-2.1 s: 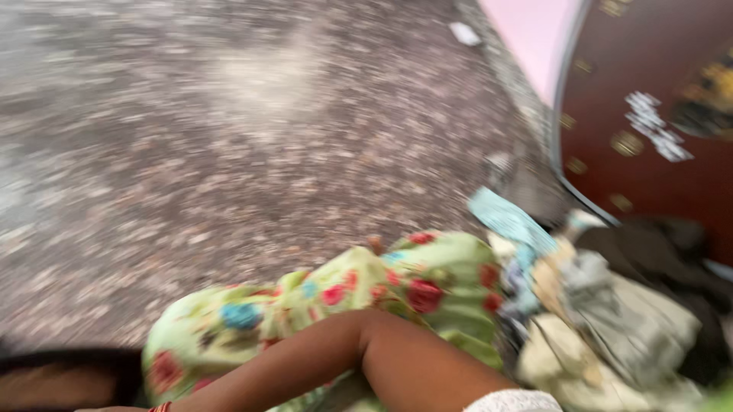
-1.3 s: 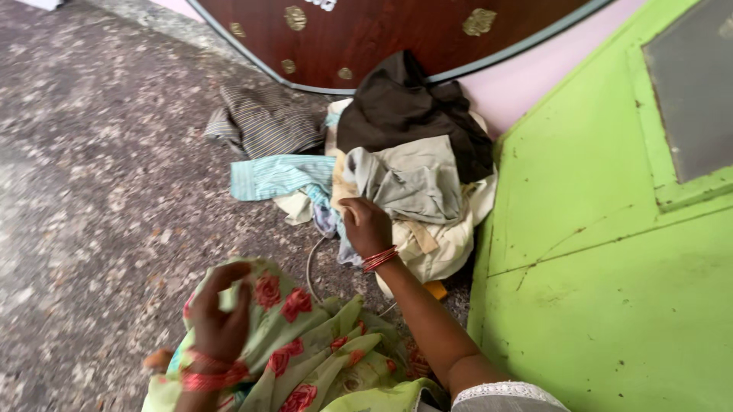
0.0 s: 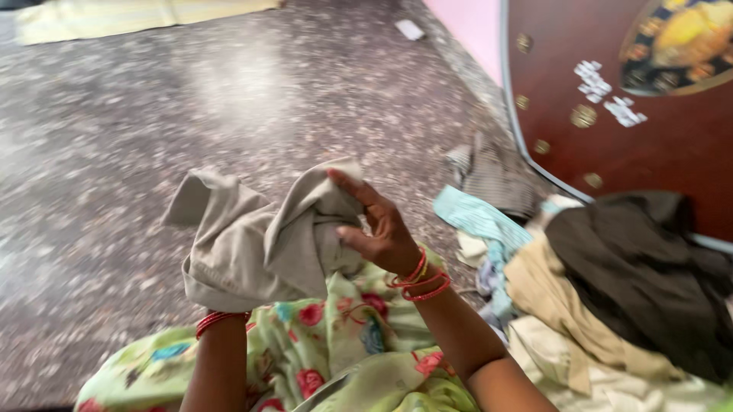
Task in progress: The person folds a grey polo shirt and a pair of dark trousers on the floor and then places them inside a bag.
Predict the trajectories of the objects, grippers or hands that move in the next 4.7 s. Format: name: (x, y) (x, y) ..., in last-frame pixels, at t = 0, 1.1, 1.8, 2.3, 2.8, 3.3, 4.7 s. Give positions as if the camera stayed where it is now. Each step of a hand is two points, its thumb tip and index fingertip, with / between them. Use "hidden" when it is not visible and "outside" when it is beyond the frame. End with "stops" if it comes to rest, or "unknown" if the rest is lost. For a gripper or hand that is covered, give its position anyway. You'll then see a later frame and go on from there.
grey polo shirt: (266, 238) (248, 188) (244, 195) (243, 203) (244, 205) (235, 200) (232, 210)
left hand: (235, 241)/(216, 223) (39, 145)/(54, 130) (119, 271)/(84, 270) (184, 300)/(137, 321) (210, 302)/(175, 313) (155, 301)/(149, 290) (139, 262)/(122, 259)
right hand: (347, 235)/(336, 179) (424, 67)/(430, 59) (336, 224)/(323, 205) (365, 238)/(370, 227) (367, 239)/(368, 234) (370, 205)/(370, 202) (361, 191)/(368, 182)

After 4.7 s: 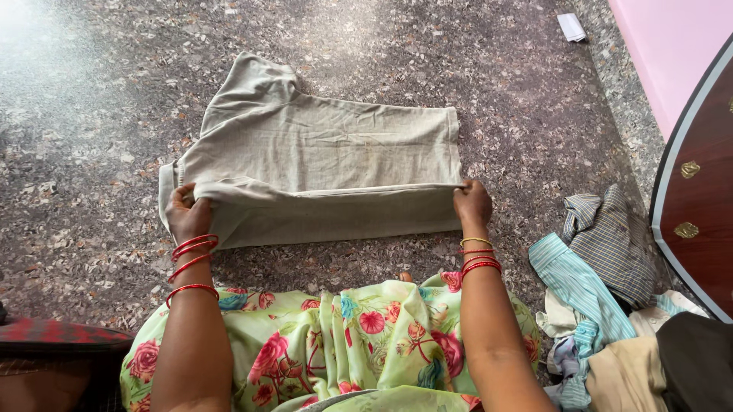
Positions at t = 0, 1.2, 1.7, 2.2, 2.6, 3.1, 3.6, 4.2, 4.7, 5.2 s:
grey polo shirt: (321, 172) (325, 186) (328, 190) (314, 179) (314, 184) (309, 181) (315, 187) (323, 189) (335, 192) (329, 203)
left hand: (212, 193)/(195, 183) (280, 225)/(269, 224) (256, 217)/(218, 209) (257, 214)/(214, 209) (259, 222)/(216, 215) (281, 237)/(260, 227) (288, 229)/(277, 221) (288, 225)/(284, 223) (188, 231)/(190, 231) (279, 190)/(263, 168)
right hand: (458, 191)/(468, 183) (352, 233)/(357, 211) (414, 203)/(446, 196) (379, 179)/(387, 160) (256, 210)/(252, 206) (252, 234)/(232, 212) (298, 208)/(304, 195) (428, 195)/(467, 198) (430, 196)/(471, 202) (428, 196)/(470, 194)

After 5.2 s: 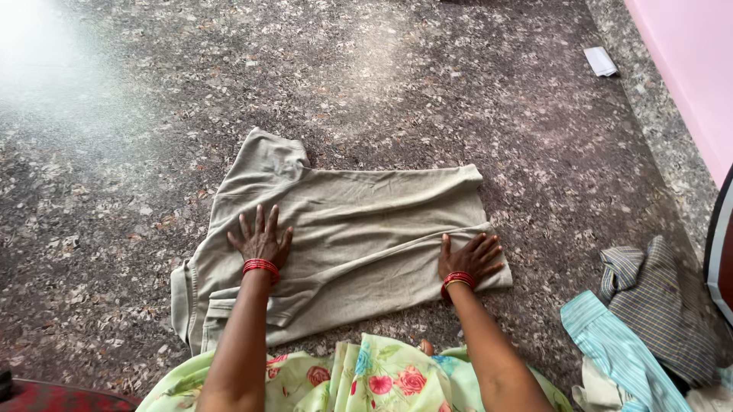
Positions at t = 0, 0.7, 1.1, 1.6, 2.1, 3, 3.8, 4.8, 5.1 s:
grey polo shirt: (341, 246) (339, 250) (334, 250) (333, 250) (325, 250) (327, 246) (335, 272) (329, 267) (328, 268)
left hand: (290, 231)/(274, 208) (299, 232)/(276, 205) (256, 155)/(247, 145) (251, 158)/(233, 156) (266, 171)/(237, 162) (245, 171)/(235, 164) (229, 274)/(236, 269) (233, 291)/(231, 282) (232, 290)/(234, 271)
right hand: (444, 234)/(489, 232) (432, 236)/(470, 227) (402, 241)/(433, 223) (402, 242)/(433, 223) (398, 237)/(429, 222) (457, 180)/(454, 171) (482, 236)/(484, 232) (379, 331)/(383, 287) (369, 327)/(382, 302)

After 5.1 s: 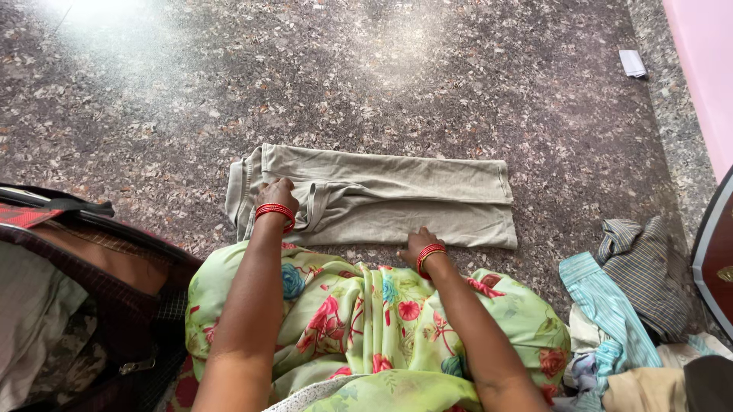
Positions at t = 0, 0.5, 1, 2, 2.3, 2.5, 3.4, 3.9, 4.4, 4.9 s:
grey polo shirt: (372, 198) (375, 206) (371, 208) (373, 208) (356, 206) (347, 205) (342, 196) stops
left hand: (288, 201)/(290, 187) (327, 216)/(303, 204) (315, 156)/(322, 151) (344, 199)/(332, 177) (351, 197)/(328, 171) (341, 189)/(321, 165) (351, 188)/(337, 160) (350, 183)/(336, 157) stops
right hand: (399, 256)/(412, 239) (380, 236)/(388, 214) (377, 240)/(382, 222) (381, 229)/(385, 220) (395, 206)/(419, 186) (426, 201)/(454, 193) (433, 180)/(452, 165) (429, 170)/(449, 155) (372, 170)/(385, 146) (453, 165)/(471, 151)

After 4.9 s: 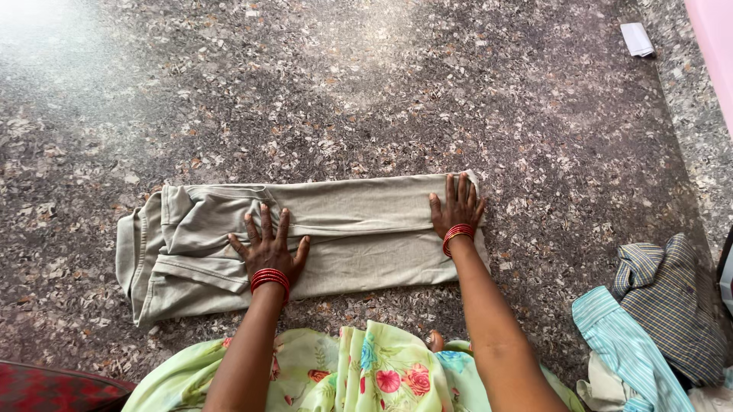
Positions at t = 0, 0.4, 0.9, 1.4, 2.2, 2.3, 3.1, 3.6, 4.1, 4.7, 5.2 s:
grey polo shirt: (307, 240) (307, 240) (307, 240) (302, 242) (278, 236) (278, 237) (282, 237) (283, 238) (283, 243) (333, 214) (319, 224)
left hand: (307, 239)/(285, 209) (308, 238)/(288, 208) (307, 237)/(287, 208) (310, 247)/(290, 216) (312, 230)/(302, 226) (328, 240)/(304, 231) (334, 275)/(313, 270) (300, 270)/(290, 264) (340, 251)/(327, 221) (248, 239)/(188, 252) (237, 240)/(214, 246)
right hand: (434, 193)/(453, 172) (330, 244)/(344, 212) (456, 215)/(495, 220) (453, 232)/(474, 238) (382, 252)/(394, 225) (396, 263)/(404, 245) (349, 303)/(350, 288) (358, 277)/(370, 270) (351, 274)/(371, 239) (392, 238)/(406, 203) (326, 273)/(338, 234)

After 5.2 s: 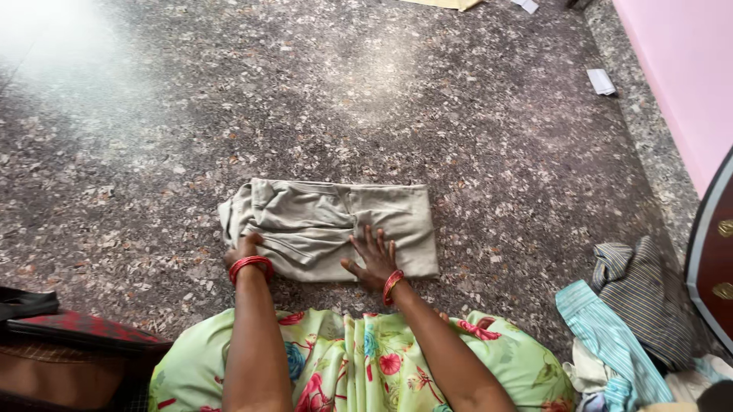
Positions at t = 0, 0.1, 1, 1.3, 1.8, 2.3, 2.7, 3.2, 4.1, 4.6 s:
grey polo shirt: (332, 231) (330, 230) (392, 232) (361, 227) (321, 236) (342, 258) (351, 266) (358, 270) (366, 269) (366, 270)
left hand: (262, 235)/(239, 241) (263, 228)/(246, 231) (364, 252)/(343, 243) (321, 238)/(310, 239) (358, 271)/(359, 279) (323, 284)/(320, 282) (320, 288)/(310, 272) (349, 257)/(347, 239) (361, 265)/(363, 261) (372, 279)/(375, 273)
right hand: (342, 264)/(353, 232) (359, 243)/(367, 224) (469, 243)/(465, 233) (441, 257)/(437, 245) (420, 260)/(416, 251) (390, 285)/(389, 273) (378, 313)/(375, 296) (382, 275)/(392, 293) (376, 289)/(365, 273) (386, 252)/(390, 264)

